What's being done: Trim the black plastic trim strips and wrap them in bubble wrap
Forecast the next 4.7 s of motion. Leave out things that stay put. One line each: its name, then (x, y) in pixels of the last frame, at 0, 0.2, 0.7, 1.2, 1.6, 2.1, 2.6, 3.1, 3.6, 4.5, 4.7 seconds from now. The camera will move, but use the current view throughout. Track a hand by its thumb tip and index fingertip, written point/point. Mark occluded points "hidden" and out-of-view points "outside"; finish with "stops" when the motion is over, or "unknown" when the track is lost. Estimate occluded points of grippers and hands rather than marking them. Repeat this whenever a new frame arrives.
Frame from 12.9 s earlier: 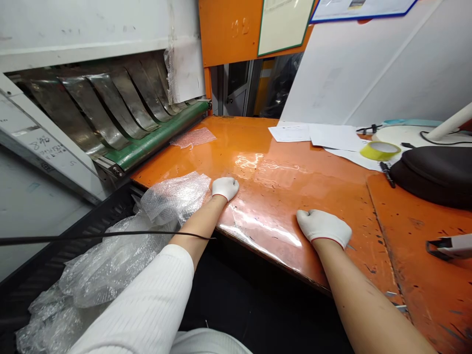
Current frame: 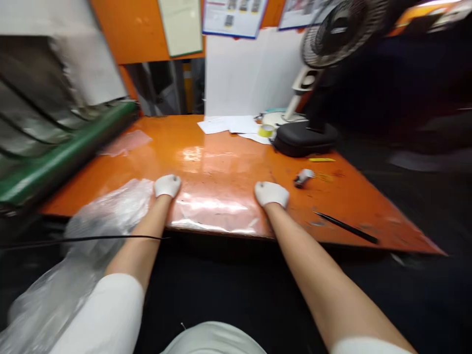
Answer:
black pen-shaped trimming knife: (347, 227) (347, 227) (340, 224) (249, 191) (233, 180) stops
right hand: (259, 184)/(262, 190) (258, 184)/(261, 190) (336, 224)/(339, 219) (250, 192)/(252, 193) (233, 184)/(237, 187) stops

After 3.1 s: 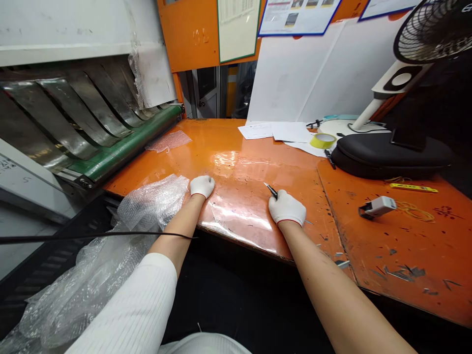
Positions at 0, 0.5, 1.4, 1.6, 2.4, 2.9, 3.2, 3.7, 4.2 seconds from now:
black pen-shaped trimming knife: (272, 191) (272, 191) (273, 191) (272, 191) (272, 191) (272, 191) (273, 191) (273, 191) (240, 187)
right hand: (273, 197)/(275, 201) (273, 197)/(275, 201) (273, 196)/(275, 201) (273, 196)/(275, 201) (273, 196)/(275, 201) (273, 197)/(275, 201) (272, 195)/(275, 201) (268, 193)/(275, 200) (243, 193)/(244, 198)

